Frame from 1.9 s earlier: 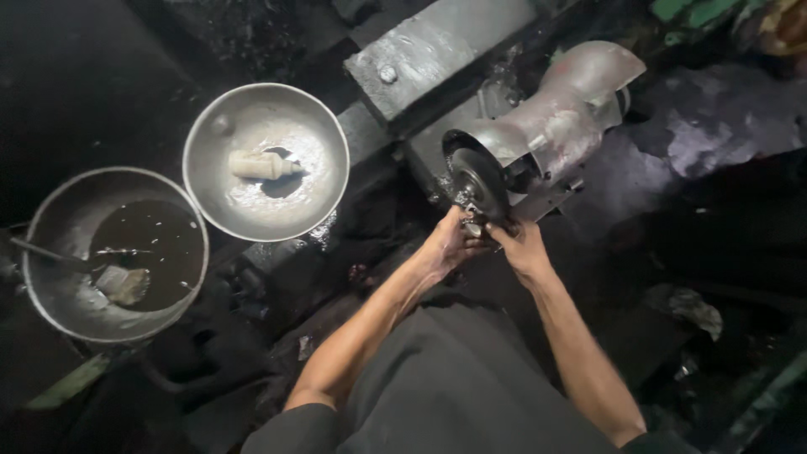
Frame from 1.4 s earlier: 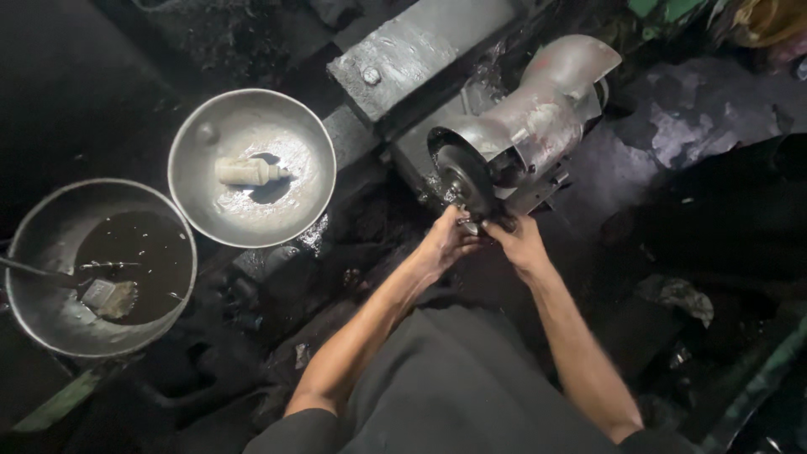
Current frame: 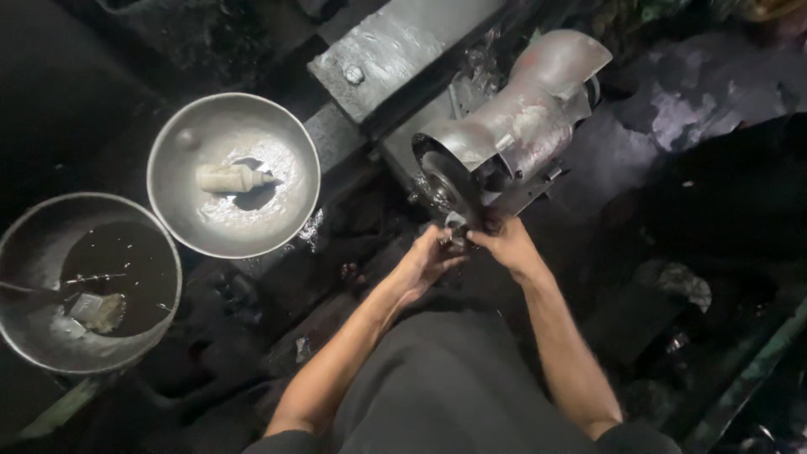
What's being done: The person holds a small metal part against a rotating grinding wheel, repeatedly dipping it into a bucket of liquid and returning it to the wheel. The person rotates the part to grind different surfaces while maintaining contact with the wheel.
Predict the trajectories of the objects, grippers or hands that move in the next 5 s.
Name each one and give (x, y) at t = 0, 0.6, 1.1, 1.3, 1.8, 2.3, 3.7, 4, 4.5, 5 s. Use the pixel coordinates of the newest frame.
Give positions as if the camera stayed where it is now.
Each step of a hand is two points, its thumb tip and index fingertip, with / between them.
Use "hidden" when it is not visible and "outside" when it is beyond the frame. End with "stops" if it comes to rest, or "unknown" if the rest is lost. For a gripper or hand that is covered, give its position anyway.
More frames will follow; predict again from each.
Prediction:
small metal disc with shaft: (455, 235) (462, 229) (465, 226) (465, 225) (462, 221) (457, 221) (455, 218) (457, 218) stops
left hand: (448, 233)/(460, 233) (458, 211)/(470, 216) (457, 213)/(473, 218) (453, 204)/(474, 213) (455, 205)/(473, 212) (446, 212)/(467, 219) (443, 201)/(472, 205) (448, 202)/(469, 208) (453, 198)/(478, 208) (454, 202)/(476, 210)
right hand: (469, 235)/(471, 214) (480, 226)/(482, 213) (479, 227)/(480, 216) (482, 223)/(482, 212) (476, 220)/(477, 215) (470, 224)/(475, 215) (470, 220)/(470, 207) (475, 223)/(473, 212) stops

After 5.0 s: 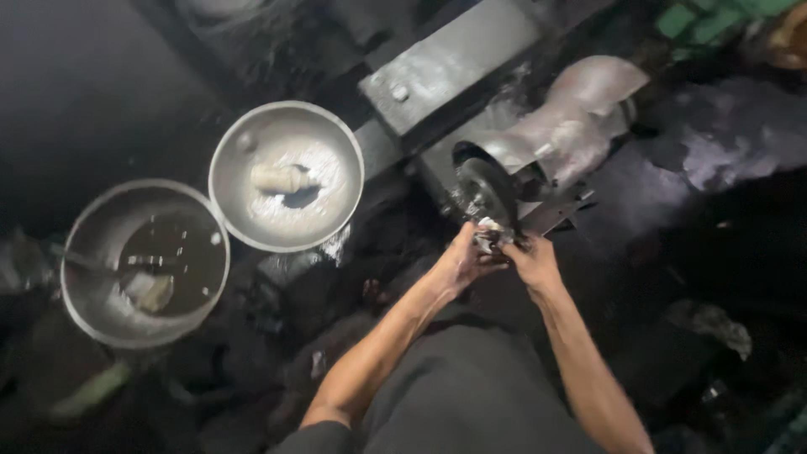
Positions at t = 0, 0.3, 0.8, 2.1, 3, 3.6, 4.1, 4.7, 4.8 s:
small metal disc with shaft: (488, 238) (448, 252) (176, 277) (102, 251) (187, 279) (154, 249) (358, 220) (479, 261) (488, 266)
left hand: (480, 222)/(501, 231) (443, 259)/(447, 245) (196, 274)/(156, 279) (106, 259)/(89, 252) (194, 282)/(197, 277) (165, 268)/(182, 265) (362, 243)/(372, 236) (471, 286)/(462, 264) (483, 294)/(465, 252)
right hand: (503, 244)/(504, 234) (464, 271)/(462, 248) (422, 272)/(412, 259) (410, 262)/(401, 256) (394, 279)/(383, 274) (392, 288)/(383, 284) (418, 270)/(415, 249) (486, 266)/(478, 257) (497, 274)/(492, 265)

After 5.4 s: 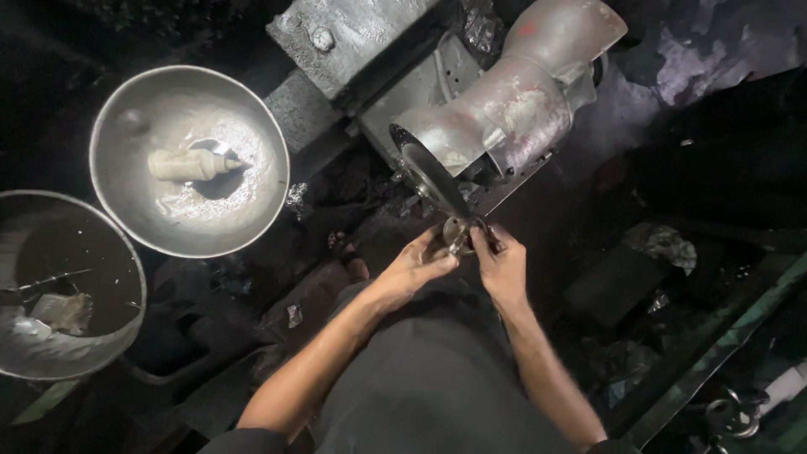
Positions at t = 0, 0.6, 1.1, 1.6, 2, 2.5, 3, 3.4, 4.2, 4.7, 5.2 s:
small metal disc with shaft: (458, 237) (444, 229) (439, 227) (446, 221) (451, 234) (442, 219) (459, 222) (454, 229) (454, 224) (447, 228) (450, 217)
left hand: (453, 261)/(455, 224) (429, 218)/(454, 217) (425, 218)/(448, 218) (436, 212)/(457, 213) (444, 224)/(462, 229) (432, 208)/(459, 218) (450, 219)/(473, 229) (447, 219)/(469, 224) (439, 207)/(468, 213) (433, 216)/(457, 221) (438, 223)/(455, 218)
right hand: (474, 231)/(471, 233) (462, 236)/(464, 229) (455, 226)/(453, 226) (464, 221)/(462, 215) (466, 240)/(466, 229) (460, 222)/(458, 219) (470, 226)/(469, 221) (472, 231)/(469, 226) (472, 218)/(472, 210) (464, 227)/(462, 217) (462, 220)/(456, 210)

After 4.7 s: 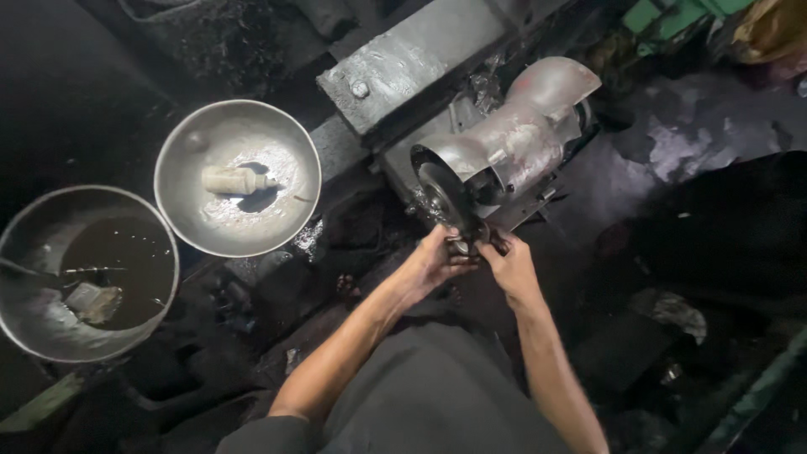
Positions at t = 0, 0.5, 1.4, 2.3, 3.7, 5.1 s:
small metal disc with shaft: (463, 243) (466, 233) (471, 246) (462, 235) (455, 239) (498, 246)
left hand: (451, 227)/(472, 236) (455, 235)/(470, 234) (461, 236)/(478, 240) (448, 216)/(472, 223) (446, 231)/(465, 237) (482, 251)/(491, 247)
right hand: (478, 244)/(477, 236) (476, 237)/(472, 230) (479, 255)/(482, 239) (471, 245)/(477, 235) (470, 245)/(473, 246) (501, 256)/(508, 242)

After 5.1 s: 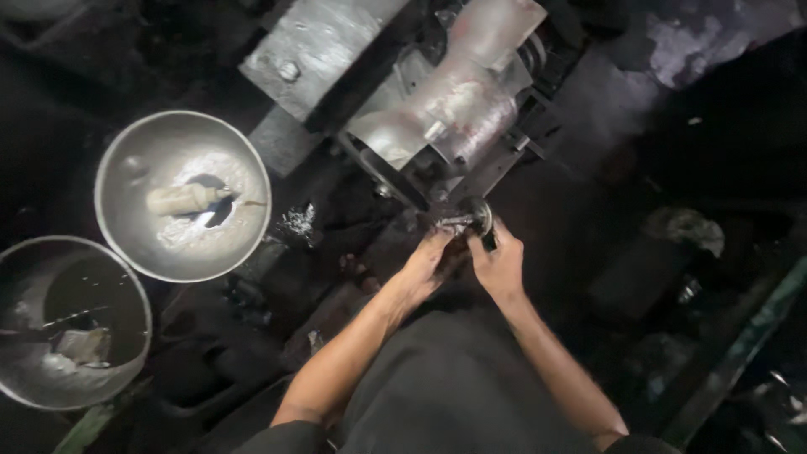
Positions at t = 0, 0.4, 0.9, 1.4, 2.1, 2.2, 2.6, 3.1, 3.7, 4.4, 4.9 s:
small metal disc with shaft: (467, 218) (451, 232) (428, 213) (438, 213) (478, 233) (467, 230) (431, 213) (428, 208) (451, 210) (440, 220) (429, 208)
left hand: (450, 226)/(461, 218) (444, 239)/(450, 226) (415, 216)/(424, 214) (422, 216)/(437, 214) (460, 246)/(471, 223) (459, 243)/(465, 220) (403, 213)/(436, 210) (404, 211)/(437, 203) (431, 205)/(460, 209) (423, 228)/(435, 216) (417, 213)/(430, 211)
right hand: (469, 230)/(475, 212) (453, 244)/(458, 217) (435, 220)/(442, 208) (445, 222)/(451, 203) (478, 253)/(505, 207) (470, 250)/(488, 206) (440, 219)/(444, 188) (439, 217)/(448, 183) (459, 215)/(474, 184) (444, 232)/(445, 211) (437, 219)/(445, 192)

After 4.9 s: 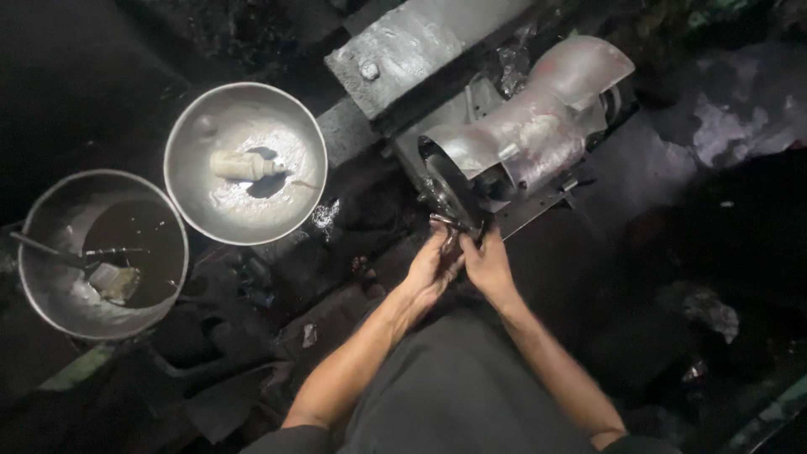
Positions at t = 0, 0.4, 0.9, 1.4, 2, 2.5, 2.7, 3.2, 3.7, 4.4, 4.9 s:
small metal disc with shaft: (456, 226) (475, 231) (485, 251) (450, 232) (494, 242) (481, 242) (462, 233) (478, 233) (504, 254) (470, 233) (504, 248)
left hand: (443, 229)/(456, 229) (459, 230)/(476, 231) (464, 253)/(478, 241) (436, 225)/(453, 226) (477, 238)/(486, 243) (466, 241)/(477, 237) (447, 228)/(464, 228) (459, 231)/(486, 234) (476, 252)/(504, 240) (452, 227)/(474, 232) (483, 261)/(499, 242)
right hand: (464, 237)/(475, 213) (479, 243)/(490, 217) (472, 266)/(485, 232) (458, 241)/(468, 222) (484, 255)/(497, 229) (481, 252)/(488, 231) (468, 244)/(480, 222) (484, 242)/(501, 224) (499, 267)/(516, 228) (474, 243)/(491, 217) (503, 263)/(533, 228)

